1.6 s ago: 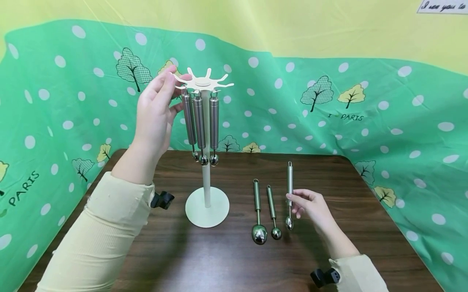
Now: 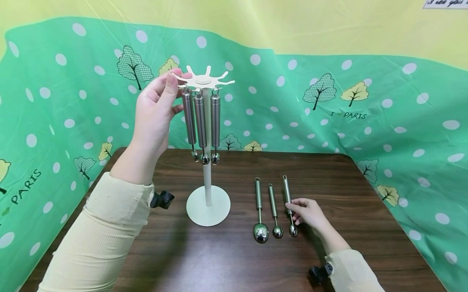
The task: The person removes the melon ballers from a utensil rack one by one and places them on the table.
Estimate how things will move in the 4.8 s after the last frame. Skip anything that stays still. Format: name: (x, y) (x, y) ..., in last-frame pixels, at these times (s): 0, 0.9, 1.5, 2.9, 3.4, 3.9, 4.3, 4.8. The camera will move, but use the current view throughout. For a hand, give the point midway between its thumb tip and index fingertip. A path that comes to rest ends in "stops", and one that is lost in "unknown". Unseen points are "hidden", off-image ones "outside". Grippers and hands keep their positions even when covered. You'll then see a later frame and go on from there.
right hand: (295, 206) (294, 208) (294, 209) (295, 209) (296, 204) (286, 192) (276, 188) (263, 176)

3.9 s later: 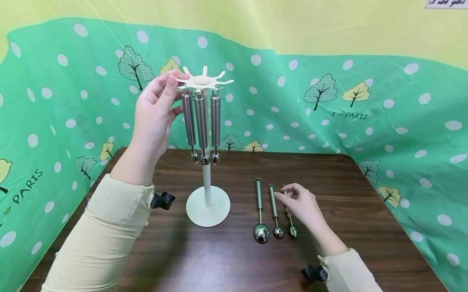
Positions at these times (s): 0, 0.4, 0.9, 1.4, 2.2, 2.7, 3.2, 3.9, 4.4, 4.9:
stainless steel melon baller: (216, 127) (216, 127) (216, 127) (216, 127) (219, 124) (217, 123) (219, 123) (228, 122) (243, 126) (270, 146)
left hand: (184, 74) (183, 72) (186, 76) (187, 78) (185, 80) (186, 83) (186, 83) (186, 84) (184, 80) (185, 77)
right hand: (286, 193) (276, 188) (264, 176) (249, 153) (229, 130) (223, 126) (222, 126) (232, 127) (248, 132) (275, 150)

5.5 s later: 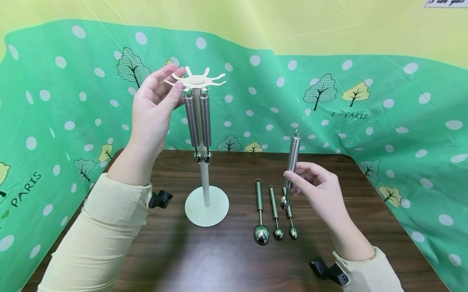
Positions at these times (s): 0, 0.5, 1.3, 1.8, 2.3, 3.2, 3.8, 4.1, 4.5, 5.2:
stainless steel melon baller: (291, 169) (296, 181) (302, 190) (306, 196) (306, 202) (304, 210) (304, 212) stops
right hand: (296, 173) (303, 183) (310, 188) (312, 194) (313, 199) (311, 209) (311, 210) (310, 210) (311, 208) (315, 183)

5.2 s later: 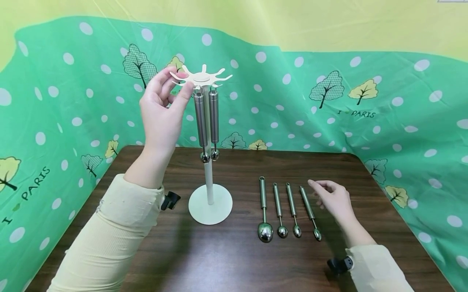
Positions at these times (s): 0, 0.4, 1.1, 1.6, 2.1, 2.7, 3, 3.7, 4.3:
left hand: (190, 73) (190, 74) (190, 75) (189, 75) (187, 75) (181, 68) (186, 73) (186, 74) (188, 78)
right hand: (320, 182) (314, 169) (297, 156) (288, 153) (279, 153) (267, 151) (262, 148) (254, 140) (241, 134)

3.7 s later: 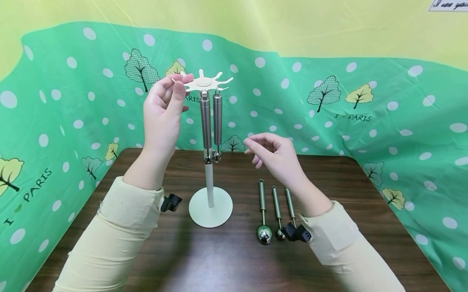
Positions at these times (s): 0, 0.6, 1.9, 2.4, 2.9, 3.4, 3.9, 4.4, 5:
stainless steel melon baller: (218, 126) (218, 126) (219, 126) (226, 125) (244, 131) (262, 144) (272, 154) (283, 163) (295, 172)
right hand: (254, 142) (242, 137) (223, 131) (229, 132) (247, 139) (266, 151) (277, 160) (289, 167) (301, 175)

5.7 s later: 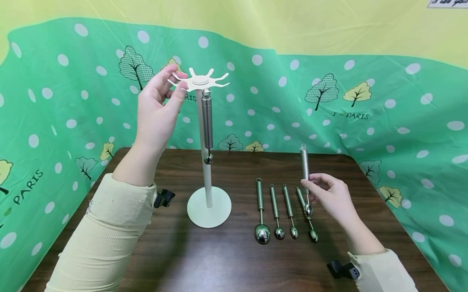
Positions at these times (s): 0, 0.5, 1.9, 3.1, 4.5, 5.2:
stainless steel melon baller: (306, 180) (315, 188) (322, 210) (322, 214) stops
right hand: (312, 180) (323, 187) (329, 211) (329, 213) (330, 212) (329, 200)

